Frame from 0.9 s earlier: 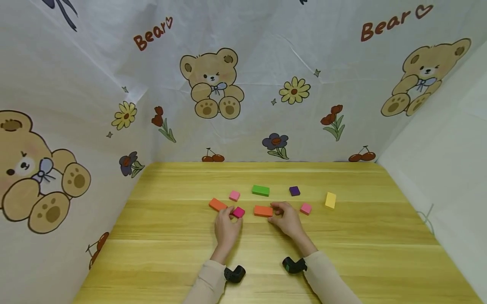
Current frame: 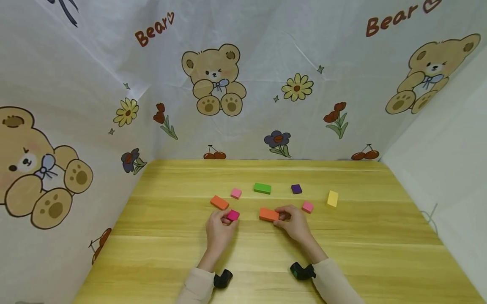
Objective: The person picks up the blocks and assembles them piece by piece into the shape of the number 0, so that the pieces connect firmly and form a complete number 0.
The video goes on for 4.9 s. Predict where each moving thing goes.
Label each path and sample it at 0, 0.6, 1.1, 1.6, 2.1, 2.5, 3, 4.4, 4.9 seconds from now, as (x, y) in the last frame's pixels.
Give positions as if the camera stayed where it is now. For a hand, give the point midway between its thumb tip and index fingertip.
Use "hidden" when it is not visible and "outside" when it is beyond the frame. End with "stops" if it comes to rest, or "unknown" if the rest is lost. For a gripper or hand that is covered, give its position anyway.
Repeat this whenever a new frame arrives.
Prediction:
orange rectangular block: (269, 215) (270, 244) (266, 258) stops
magenta square block: (233, 215) (233, 237) (237, 246) (240, 249) (242, 251) stops
left hand: (237, 218) (237, 242) (241, 252) (244, 255) (244, 254) stops
right hand: (278, 218) (280, 248) (274, 261) (273, 265) (273, 265) unknown

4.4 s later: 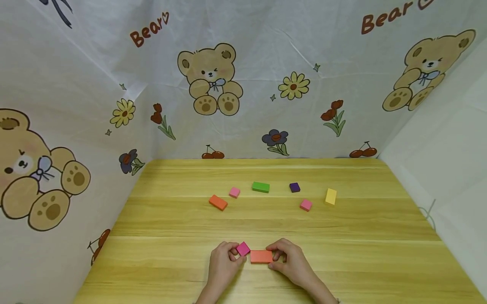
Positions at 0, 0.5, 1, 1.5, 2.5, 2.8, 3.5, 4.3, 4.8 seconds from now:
pink square block: (306, 205) (306, 205) (306, 205) (306, 205) (305, 205) (306, 209) (295, 232) (279, 249) (279, 249)
right hand: (270, 261) (270, 260) (276, 254) (311, 205) (312, 207) (312, 211) (300, 236) (284, 254) (282, 255)

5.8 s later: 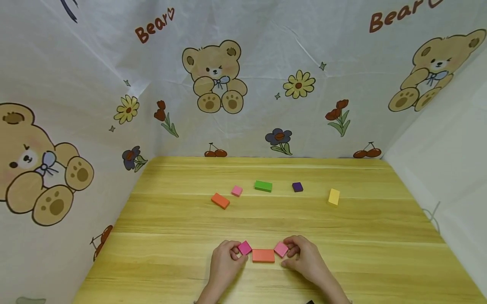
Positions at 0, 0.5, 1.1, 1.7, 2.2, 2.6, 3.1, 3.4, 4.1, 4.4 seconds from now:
yellow rectangular block: (334, 197) (334, 197) (334, 197) (333, 197) (334, 196) (333, 198) (324, 202) (314, 206) (293, 219) (288, 225)
right hand: (286, 254) (309, 228) (342, 192) (339, 196) (339, 198) (339, 199) (329, 203) (320, 207) (299, 221) (293, 226)

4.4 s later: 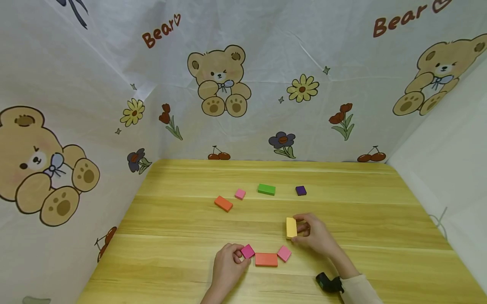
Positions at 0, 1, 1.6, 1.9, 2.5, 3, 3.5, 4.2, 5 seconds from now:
right hand: (297, 230) (291, 236) (292, 236) (292, 236) (292, 239) (289, 242) stops

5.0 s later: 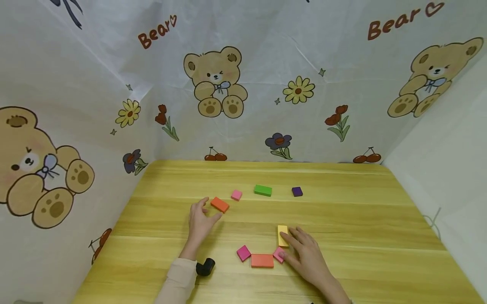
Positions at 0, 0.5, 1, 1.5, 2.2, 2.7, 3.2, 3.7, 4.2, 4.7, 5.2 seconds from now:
orange rectangular block: (220, 204) (220, 204) (219, 204) (220, 205) (218, 208) (224, 213) (232, 222) (236, 229) (239, 233) stops
left hand: (217, 206) (220, 204) (220, 207) (221, 208) (219, 210) (224, 215) (232, 223) (236, 230) (239, 233) stops

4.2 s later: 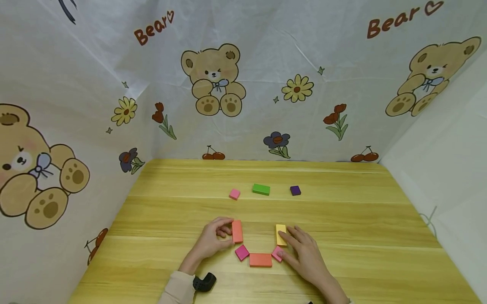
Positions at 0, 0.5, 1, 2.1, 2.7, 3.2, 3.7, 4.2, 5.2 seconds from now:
left hand: (237, 232) (238, 234) (239, 235) (239, 234) (242, 237) (244, 241) stops

